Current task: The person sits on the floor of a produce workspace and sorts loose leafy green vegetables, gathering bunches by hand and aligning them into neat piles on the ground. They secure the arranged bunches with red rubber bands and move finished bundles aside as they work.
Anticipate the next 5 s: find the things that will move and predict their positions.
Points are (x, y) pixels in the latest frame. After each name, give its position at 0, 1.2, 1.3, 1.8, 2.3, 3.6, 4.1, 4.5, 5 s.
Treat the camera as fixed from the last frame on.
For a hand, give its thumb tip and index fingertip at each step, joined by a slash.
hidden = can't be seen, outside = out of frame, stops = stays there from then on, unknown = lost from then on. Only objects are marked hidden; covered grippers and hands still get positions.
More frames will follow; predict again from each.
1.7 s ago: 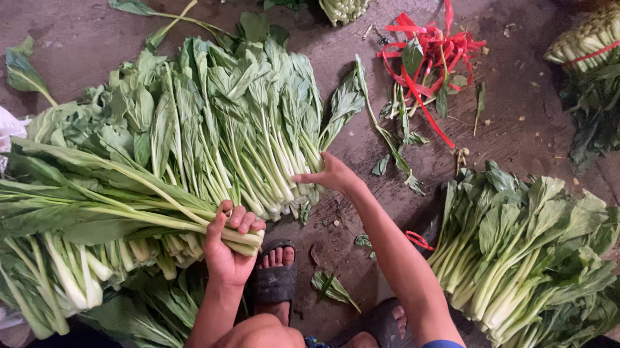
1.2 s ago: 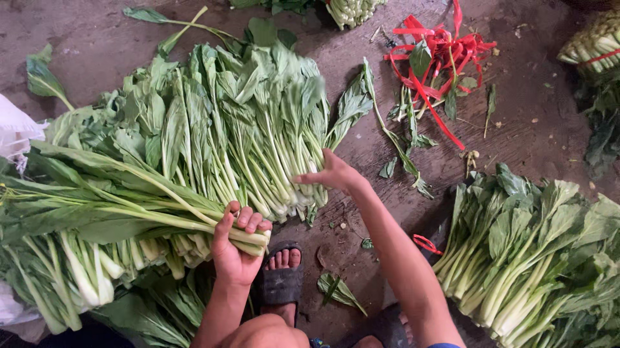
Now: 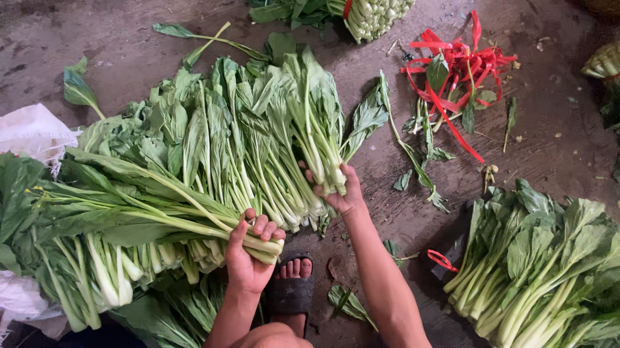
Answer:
bunch of long leafy greens: (155, 208) (276, 178) (288, 191) (378, 308) (383, 309) outside outside outside outside
left hand: (242, 225)/(251, 217) (341, 248)/(339, 231) (341, 256)/(342, 240) (340, 265)/(352, 258) (353, 268)/(364, 257) outside outside outside outside/(550, 342)
right hand: (343, 165)/(314, 153) (353, 269)/(350, 212) (363, 279)/(363, 223) (352, 299)/(355, 272) (361, 283)/(359, 268) outside outside outside outside

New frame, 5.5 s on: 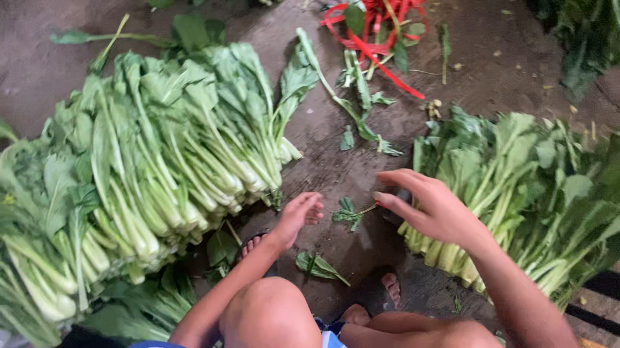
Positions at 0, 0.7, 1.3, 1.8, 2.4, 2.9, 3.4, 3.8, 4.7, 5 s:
bunch of pale-stemmed leafy greens: hidden (252, 112) (254, 58) (261, 54) (263, 99) (291, 55) (275, 96) (277, 85) (152, 184) (156, 182)
left hand: (314, 198)/(322, 197) (280, 211)/(287, 213) (286, 208)/(295, 212) (286, 210)/(293, 215) (291, 211)/(297, 213) (291, 209)/(299, 212) (297, 207)/(306, 211) (290, 206)/(300, 211) (211, 206)/(226, 174) (205, 210)/(221, 177)
right hand: (384, 201)/(381, 179) (274, 166)/(284, 146) (267, 117)/(271, 101) (290, 91)/(288, 90) (273, 144)/(286, 149) (279, 134)/(284, 129) (265, 146)/(279, 140) (279, 129)/(281, 128) (235, 227)/(214, 177) (267, 140)/(286, 118)

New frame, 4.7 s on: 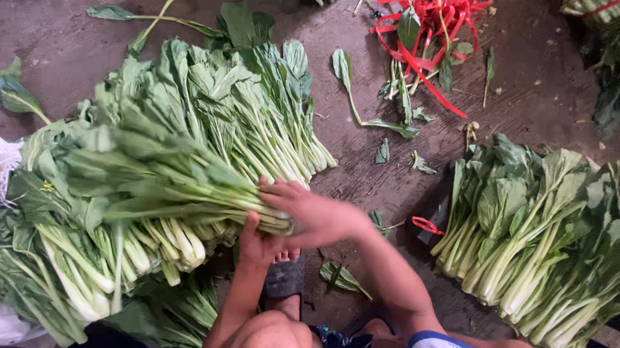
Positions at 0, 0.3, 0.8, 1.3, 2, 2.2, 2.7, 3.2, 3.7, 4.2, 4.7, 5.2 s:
bunch of pale-stemmed leafy greens: (199, 186) (202, 184) (204, 181) (203, 189) (197, 183) (201, 162) (328, 129) (327, 166) (354, 243) (357, 286) (315, 193) (352, 196)
left hand: (256, 215)/(266, 179) (250, 219)/(264, 184) (248, 218)/(264, 184) (233, 225)/(265, 187) (247, 219)/(267, 183) (262, 221)/(282, 178) (368, 205)/(383, 190) (348, 226)/(363, 230) (349, 248)/(357, 225) (353, 243)/(364, 227) (320, 240)/(328, 244) (320, 245)/(328, 243)
right hand: (281, 240)/(264, 186) (306, 147)/(324, 125) (294, 155)/(300, 132) (306, 155)/(309, 152) (372, 113)/(353, 96) (420, 88)/(408, 62) (376, 183)/(387, 160) (353, 243)/(348, 222) (351, 254)/(362, 219) (348, 258)/(353, 232) (332, 258)/(332, 243) (356, 283)/(355, 252)

